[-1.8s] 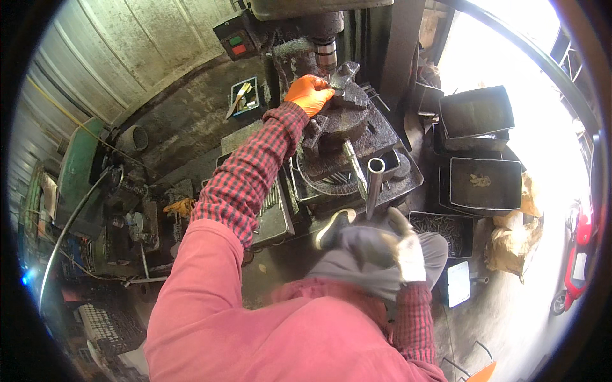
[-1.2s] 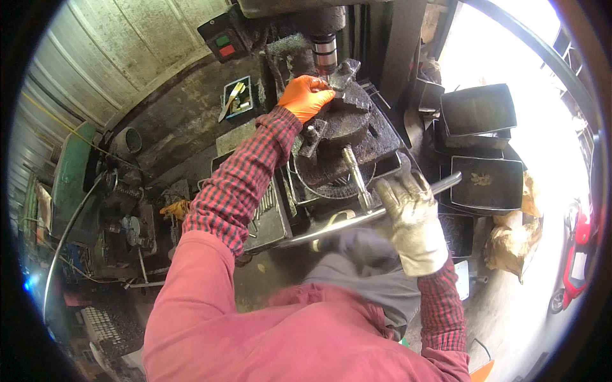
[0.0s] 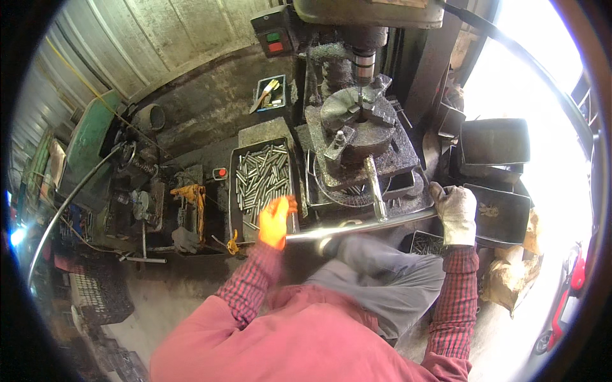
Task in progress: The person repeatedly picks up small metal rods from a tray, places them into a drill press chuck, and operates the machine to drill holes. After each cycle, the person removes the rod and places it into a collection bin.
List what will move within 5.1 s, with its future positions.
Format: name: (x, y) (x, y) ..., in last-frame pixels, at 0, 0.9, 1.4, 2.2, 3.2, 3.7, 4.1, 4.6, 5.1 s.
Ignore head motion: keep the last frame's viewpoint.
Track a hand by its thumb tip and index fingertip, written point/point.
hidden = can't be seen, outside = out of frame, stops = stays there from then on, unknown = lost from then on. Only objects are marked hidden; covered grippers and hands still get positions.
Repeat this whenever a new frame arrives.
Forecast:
small wooden-handled brush: (264, 95) (337, 97) (255, 96) stops
long steel drill press feed lever: (555, 91) (555, 91) (576, 124) (542, 159) (529, 148) (527, 159) (526, 167) (524, 175) (529, 169)
left hand: (281, 197)/(287, 195) (308, 107)/(310, 101) (238, 105)/(236, 104) (243, 122)/(224, 117) (266, 214)/(260, 209) (254, 201)/(251, 197) (257, 203)/(254, 196) (246, 218)/(247, 214) (246, 214)/(248, 211)

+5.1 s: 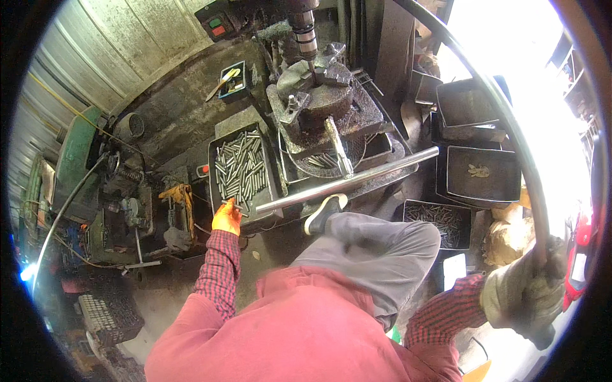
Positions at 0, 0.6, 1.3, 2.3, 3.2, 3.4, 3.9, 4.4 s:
long steel drill press feed lever: (499, 100) (506, 94) (513, 86) (574, 101) (517, 26) (510, 19) stops
small metal rod: (236, 204) (240, 204) (241, 206) (265, 168) (278, 172) (282, 173) (244, 169) (209, 165)
left hand: (228, 202)/(230, 199) (234, 202)/(237, 200) (235, 202)/(238, 201) (266, 173)/(268, 170) (285, 178)/(284, 176) (288, 178)/(284, 175) (314, 181)/(308, 178) (220, 169)/(218, 162)
right hand: (543, 319)/(544, 290) (557, 318)/(569, 274) unknown

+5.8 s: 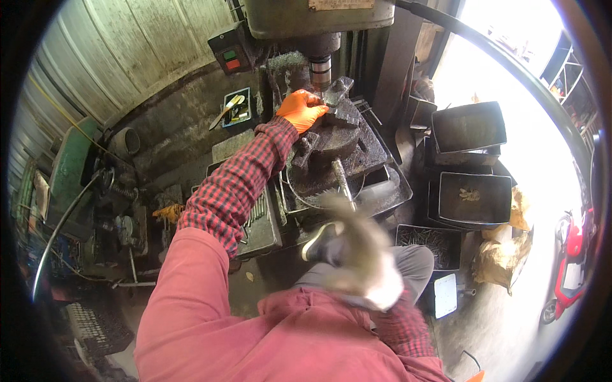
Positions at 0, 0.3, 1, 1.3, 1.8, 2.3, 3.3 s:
small wooden-handled brush: (226, 112) (226, 112) (226, 112) (226, 112) (226, 112) (227, 110) (249, 106)
left hand: (328, 110)/(318, 106) (328, 111)/(319, 108) (285, 157)/(283, 147) (308, 229)/(313, 244) (266, 189)/(265, 192) (221, 118)/(217, 112) (229, 110)/(231, 108)
right hand: (325, 265)/(334, 214) (342, 223)/(336, 208) (394, 204)/(398, 198) (413, 195)/(417, 193) (400, 212)/(409, 200) (397, 217)/(410, 200) (402, 207)/(411, 202)

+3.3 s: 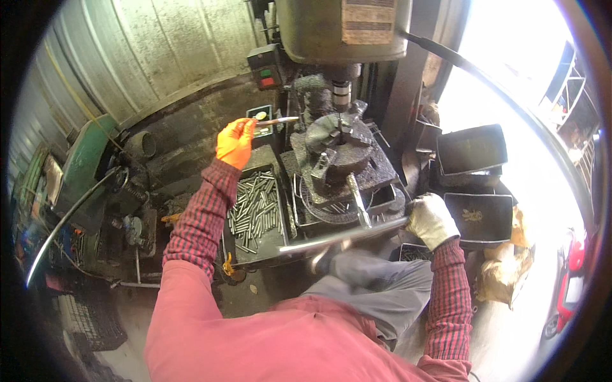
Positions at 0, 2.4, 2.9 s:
small wooden-handled brush: (273, 121) (250, 125) (250, 125)
long steel drill press feed lever: (526, 115) (505, 149) (502, 153)
left hand: (254, 123)/(256, 121) (274, 258)/(274, 252) (270, 260)/(269, 256)
right hand: (408, 220)/(416, 215) (567, 273)/(555, 284) (554, 268)/(548, 288)

